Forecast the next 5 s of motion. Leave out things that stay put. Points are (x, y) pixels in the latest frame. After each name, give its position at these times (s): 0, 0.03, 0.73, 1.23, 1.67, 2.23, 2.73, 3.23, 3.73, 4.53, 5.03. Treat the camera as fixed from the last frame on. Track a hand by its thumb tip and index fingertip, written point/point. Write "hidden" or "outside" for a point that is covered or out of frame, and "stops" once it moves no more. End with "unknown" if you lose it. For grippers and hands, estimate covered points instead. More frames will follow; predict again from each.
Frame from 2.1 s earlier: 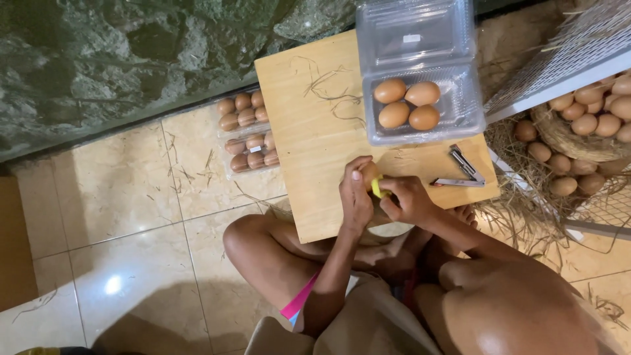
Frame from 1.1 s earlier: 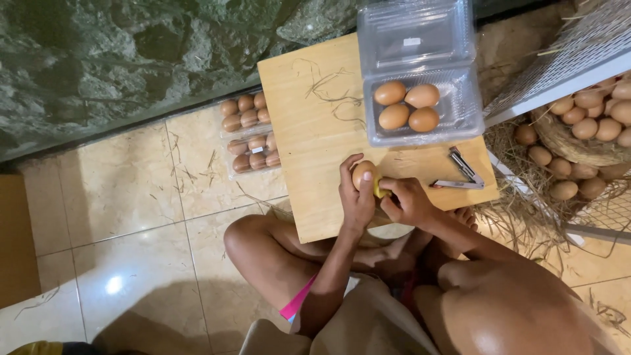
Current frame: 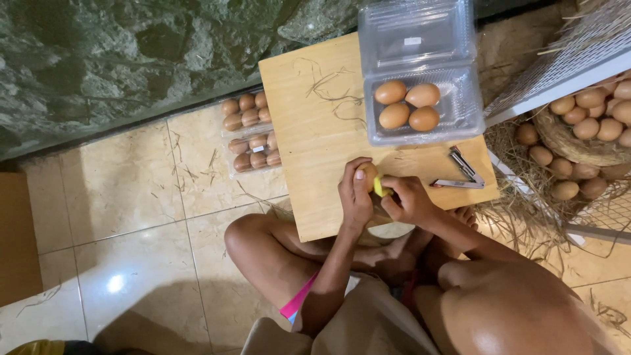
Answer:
brown egg: (368, 177) (365, 176) (370, 181) (372, 182) (373, 180) (370, 181) (376, 184) (374, 179) (371, 185) (413, 145) (447, 102)
yellow sponge: (380, 186) (378, 185) (384, 175) (386, 175) (387, 169) (390, 175) (388, 172) (388, 165) (389, 174) (436, 179) (479, 201)
left hand: (356, 171)/(370, 158) (354, 171)/(368, 157) (357, 173)/(375, 164) (363, 174)/(379, 164) (363, 176)/(373, 164) (376, 175)/(375, 167) (382, 177)/(377, 170) (382, 176)/(378, 165) (389, 185)/(378, 175) (432, 152)/(418, 132) (457, 116)/(465, 84)
right hand: (385, 189)/(380, 182) (384, 191)/(378, 183) (388, 185)/(385, 178) (389, 184)/(384, 176) (389, 186)/(384, 175) (396, 183)/(390, 177) (396, 177)/(389, 171) (398, 174)/(391, 166) (393, 181)/(385, 176) (445, 185)/(435, 180) (487, 210)/(481, 199)

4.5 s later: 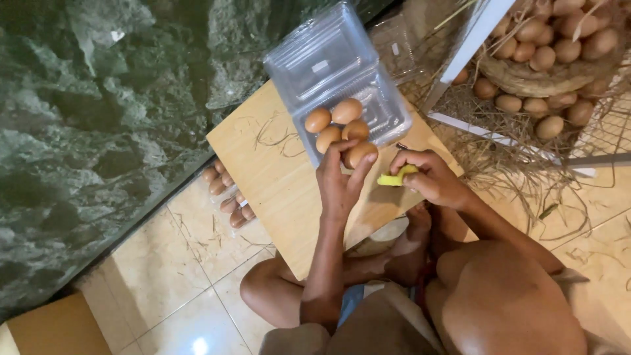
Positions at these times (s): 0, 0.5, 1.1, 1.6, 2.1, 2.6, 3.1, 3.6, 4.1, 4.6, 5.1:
brown egg: (360, 155) (379, 99) (363, 110) stops
pale brown egg: (549, 127) (549, 127) (549, 127) (549, 127) (541, 131) (532, 135) (547, 99) (344, 191) (292, 228) (296, 220) (298, 213)
yellow sponge: (395, 177) (458, 173) (520, 135) (529, 146) (523, 160) (552, 153) (554, 140) (370, 176) (319, 213) (320, 207) (320, 202)
left hand: (377, 157)/(358, 142) (393, 109)/(386, 78) (384, 122)/(386, 83) (503, 175)/(499, 162) (532, 153)/(525, 150) (549, 147)/(521, 145) (558, 114)/(542, 111) (348, 178)/(354, 178) (286, 217)/(299, 205) (290, 210)/(304, 199) (293, 206)/(307, 194)
right hand: (405, 180)/(396, 178) (469, 180)/(460, 170) (522, 147)/(519, 123) (528, 152)/(527, 148) (523, 163)/(509, 167) (549, 158)/(541, 149) (549, 151)/(564, 138) (375, 189)/(371, 180) (324, 218)/(315, 215) (325, 214)/(315, 208) (327, 208)/(316, 205)

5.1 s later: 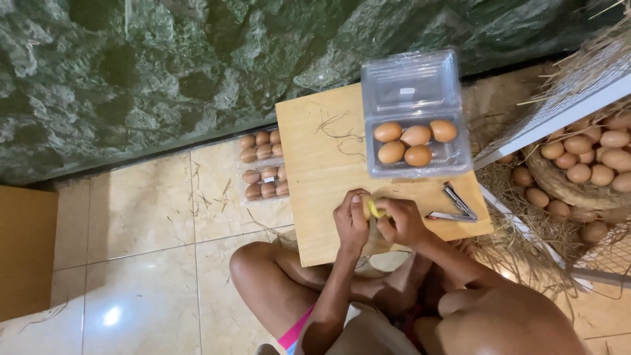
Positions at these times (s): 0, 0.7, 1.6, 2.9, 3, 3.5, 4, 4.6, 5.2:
yellow sponge: (375, 209) (373, 223) (379, 203) (380, 210) (377, 219) (371, 221) (376, 215) (383, 198) (377, 219)
right hand: (378, 218)/(370, 210) (380, 224)/(369, 215) (382, 217)/(373, 206) (383, 218)/(373, 207) (382, 223)/(371, 213) (380, 224)/(368, 219) (380, 225)/(370, 218) (386, 209)/(380, 199) (383, 222)/(374, 213)

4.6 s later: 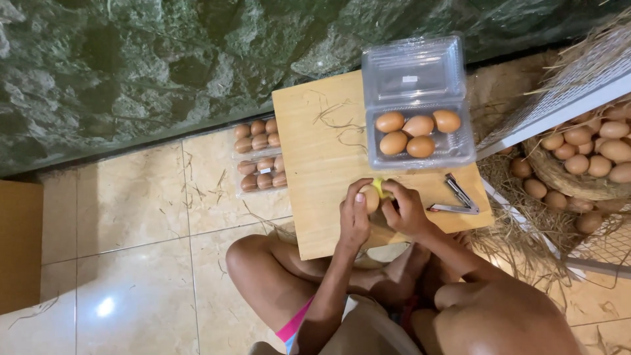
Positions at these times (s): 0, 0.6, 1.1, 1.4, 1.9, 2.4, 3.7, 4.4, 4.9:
pale brown egg: (368, 198) (366, 202) (366, 200) (358, 198) (363, 200) (355, 196) (359, 202) (362, 200) (365, 205)
yellow sponge: (381, 187) (375, 209) (372, 211) (375, 201) (370, 211) (365, 206) (374, 203) (375, 197) (380, 192)
left hand: (356, 195)/(370, 180) (357, 197)/(372, 187) (355, 193)/(370, 183) (363, 195)/(362, 182) (349, 196)/(368, 186) (343, 194)/(353, 182) (362, 198)/(363, 185) (345, 194)/(364, 181) (359, 199)/(366, 189)
right hand: (384, 198)/(378, 188) (381, 212)/(371, 203) (380, 213)/(369, 205) (376, 210)/(369, 202) (376, 216)/(365, 208) (373, 213)/(360, 205) (374, 214)/(374, 205) (375, 210)/(369, 201) (382, 207)/(376, 198)

